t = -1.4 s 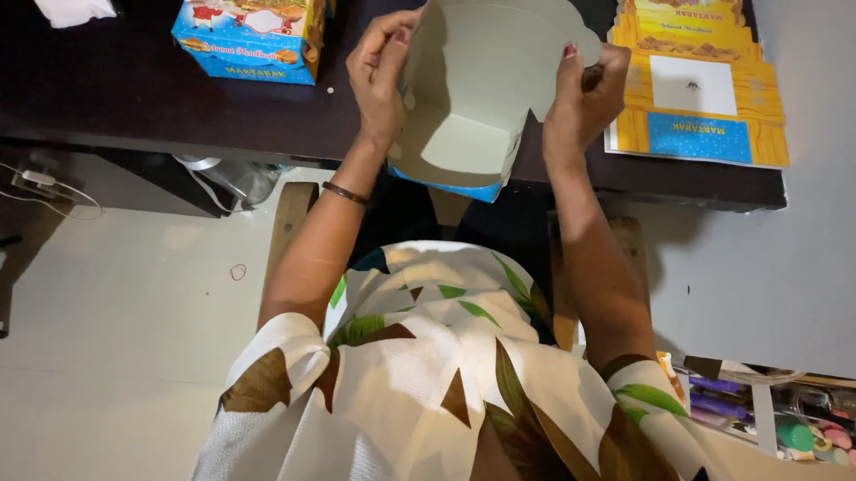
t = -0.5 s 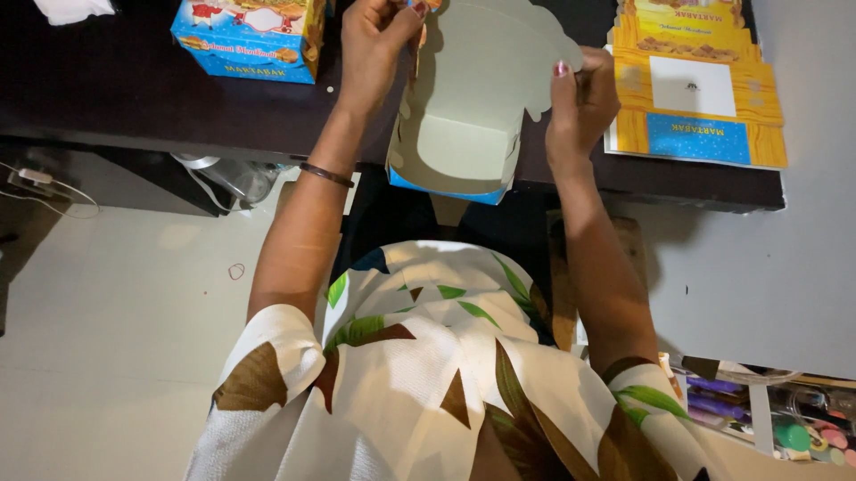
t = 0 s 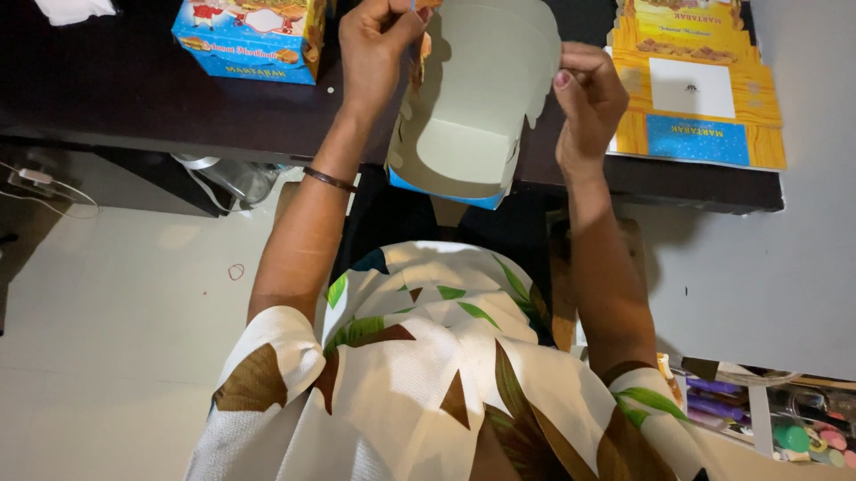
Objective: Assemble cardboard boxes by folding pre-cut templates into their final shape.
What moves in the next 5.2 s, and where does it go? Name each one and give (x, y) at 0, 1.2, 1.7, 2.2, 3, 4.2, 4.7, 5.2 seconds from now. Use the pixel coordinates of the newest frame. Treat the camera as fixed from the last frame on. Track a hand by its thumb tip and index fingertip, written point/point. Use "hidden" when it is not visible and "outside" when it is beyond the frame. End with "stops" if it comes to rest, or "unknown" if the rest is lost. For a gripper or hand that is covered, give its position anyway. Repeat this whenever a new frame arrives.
blue and yellow martabak cardboard box: (468, 103) (467, 108) (467, 108) (469, 107) (470, 110) (471, 107) (471, 109) (466, 138)
left hand: (418, 14)/(410, 35) (435, 17)/(434, 31) (431, 12)/(421, 29) (433, 8)/(407, 39) (421, 16)/(400, 37) (415, 103)/(405, 66) (397, 83)/(408, 91) (395, 93)/(401, 107)
right hand: (558, 71)/(559, 69) (558, 48)/(571, 56) (564, 34)/(576, 61) (565, 35)/(581, 62) (559, 41)/(579, 13) (538, 133)/(550, 104) (537, 135)/(553, 102) (492, 199)/(555, 130)

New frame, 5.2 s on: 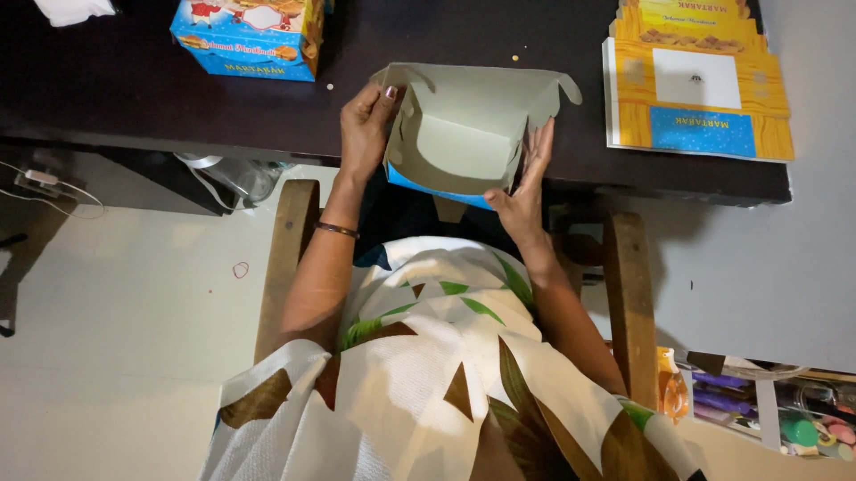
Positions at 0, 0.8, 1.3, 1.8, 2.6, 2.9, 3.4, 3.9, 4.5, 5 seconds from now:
blue and yellow martabak cardboard box: (464, 134) (466, 114) (466, 123) (466, 129) (464, 128) (465, 129) (465, 126) (471, 125) (469, 121) (467, 114)
left hand: (392, 89)/(399, 103) (388, 87)/(400, 86) (386, 96)/(400, 82) (388, 105)/(398, 86) (359, 105)/(393, 79) (442, 120)/(418, 66) (429, 128)/(415, 90) (428, 125)/(427, 93) (442, 164)/(439, 93) (435, 163)/(443, 131)
right hand: (490, 195)/(554, 125) (505, 140)/(552, 89) (547, 99)/(583, 39) (546, 120)/(539, 95) (536, 153)/(517, 130) (525, 154)/(516, 131) (525, 173)/(519, 126) (496, 178)/(495, 149) (504, 174)/(491, 152) (524, 151)/(496, 137)

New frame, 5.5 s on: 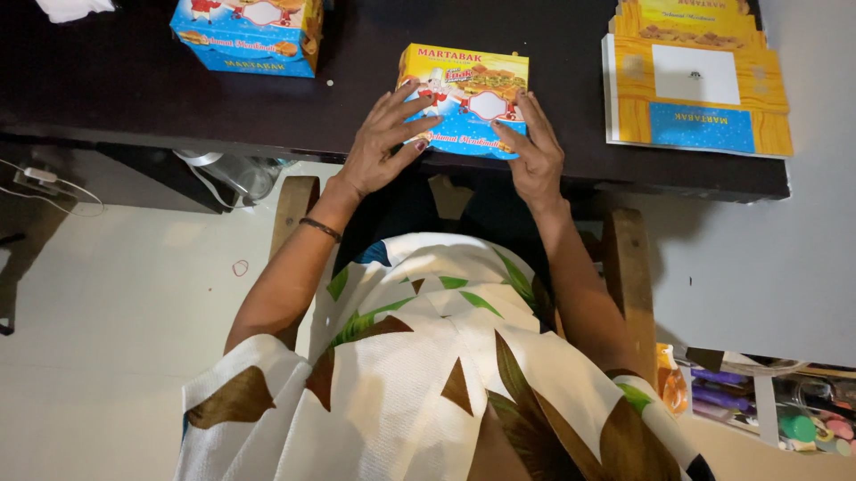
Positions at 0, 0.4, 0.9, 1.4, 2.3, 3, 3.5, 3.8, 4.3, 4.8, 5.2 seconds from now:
left hand: (422, 142)/(439, 121) (407, 132)/(429, 112) (412, 136)/(431, 115) (417, 130)/(430, 112) (441, 130)/(459, 120) (433, 129)/(458, 120) (435, 129)/(458, 122) (445, 148)/(457, 121) (430, 125)/(441, 113) (429, 122)/(437, 118) (421, 119)/(436, 113)
right hand: (523, 134)/(495, 122) (534, 137)/(506, 117) (523, 139)/(506, 113) (505, 131)/(503, 113) (500, 126)/(482, 119) (499, 129)/(481, 122) (488, 139)/(483, 123) (486, 137)/(483, 119) (489, 127)/(483, 120) (496, 123)/(487, 121) (505, 123)/(489, 117)

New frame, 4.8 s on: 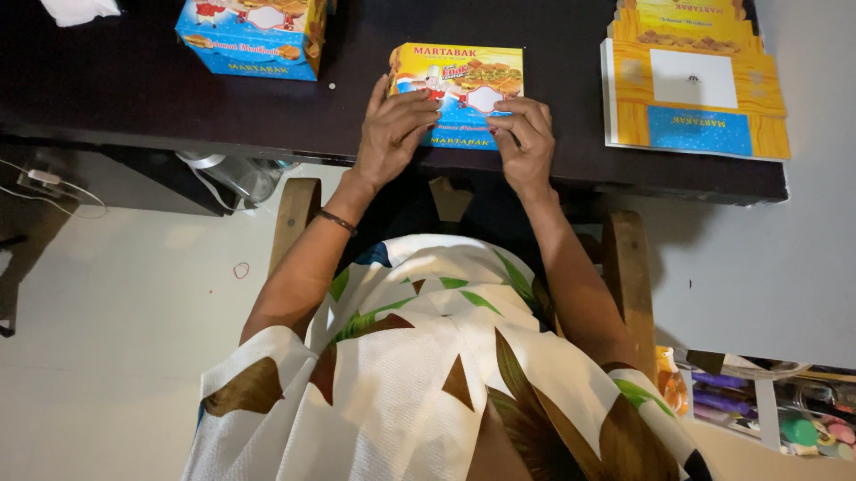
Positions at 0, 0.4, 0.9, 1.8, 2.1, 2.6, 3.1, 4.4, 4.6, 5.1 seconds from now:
blue and yellow martabak cardboard box: (459, 96) (458, 94) (449, 90) (447, 89) (445, 89) (436, 85) (437, 87) stops
left hand: (431, 122)/(439, 118) (423, 119)/(438, 113) (469, 129)/(485, 112) (464, 127)/(484, 113) (467, 126)/(482, 112) (473, 137)/(478, 117) (470, 134)/(480, 116) (480, 138)/(478, 122) (480, 134)/(478, 123) (474, 132)/(476, 125)
right hand: (498, 123)/(489, 122) (507, 123)/(490, 117) (493, 134)/(496, 104) (506, 132)/(519, 106) (506, 133)/(504, 126) (482, 154)/(481, 133) (494, 148)/(506, 122) (502, 139)/(507, 126) (501, 137)/(506, 127) (503, 140)/(508, 119)

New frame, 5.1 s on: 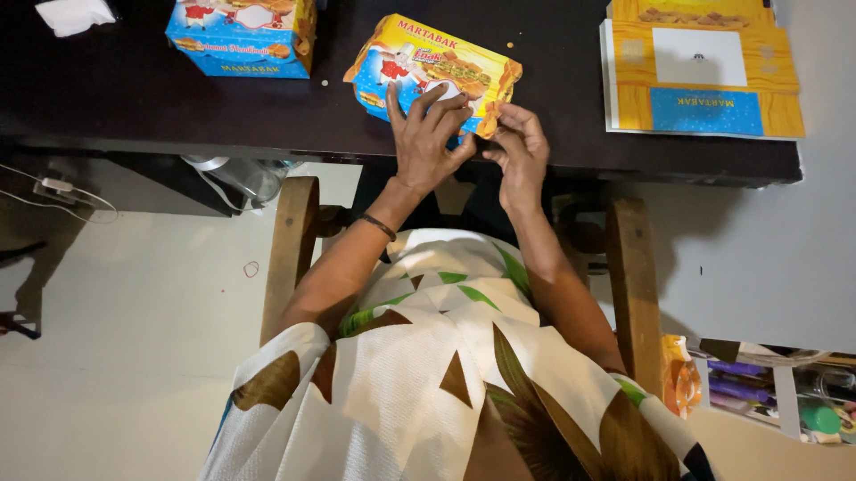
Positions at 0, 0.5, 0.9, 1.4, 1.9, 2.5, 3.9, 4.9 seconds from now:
blue and yellow martabak cardboard box: (433, 76) (415, 71) (383, 58) (406, 56) (412, 53) stops
left hand: (466, 124)/(468, 116) (444, 124)/(444, 112) (417, 110)/(419, 94) (416, 113)/(422, 95) (407, 105)/(380, 95) (405, 111)/(406, 114) (418, 121)/(417, 118) (409, 122)/(412, 113)
right hand: (498, 131)/(502, 109) (471, 131)/(455, 122) (442, 118)/(441, 113) (429, 111)/(425, 114) (431, 117)/(426, 112) (426, 106)/(424, 104) (424, 115)/(425, 116) (422, 116)/(420, 117)

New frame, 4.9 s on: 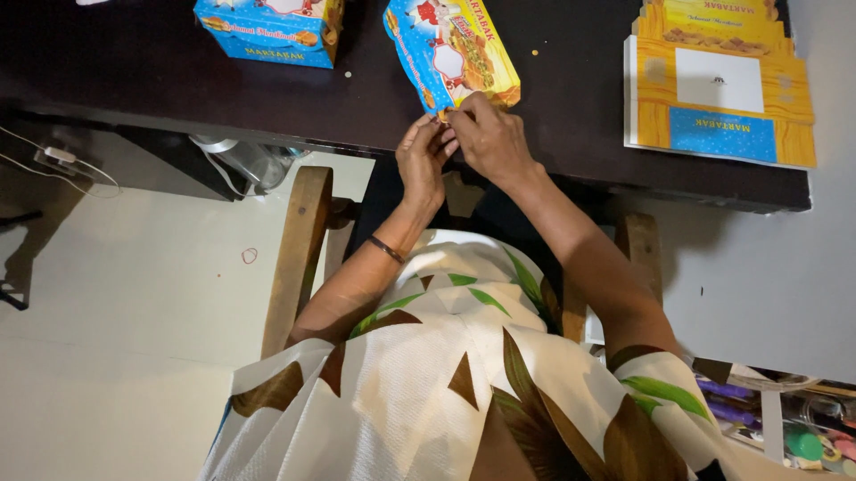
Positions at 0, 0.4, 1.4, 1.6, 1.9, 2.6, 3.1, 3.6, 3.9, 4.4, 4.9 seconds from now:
blue and yellow martabak cardboard box: (451, 52) (450, 52) (447, 53) (445, 53) (447, 54) (449, 53) (454, 53) (460, 52) (466, 53) (472, 61) (489, 66)
left hand: (437, 123)/(441, 113) (440, 126)/(438, 115) (446, 124)/(441, 118) (444, 123)/(442, 116) (446, 124)/(444, 117) (449, 120)/(447, 107) (450, 119)/(448, 102) (451, 116)/(451, 101) (459, 118)/(456, 111) (455, 114)/(456, 117) (452, 109)/(460, 122)
right hand: (454, 117)/(451, 119) (454, 119)/(449, 117) (454, 118)/(452, 116) (456, 116)/(454, 118) (454, 115)/(454, 118) (460, 117)/(453, 113) (461, 115)/(454, 111) (463, 115)/(458, 109) (469, 114)/(463, 110) (501, 96)/(482, 88) (455, 100)/(450, 81)

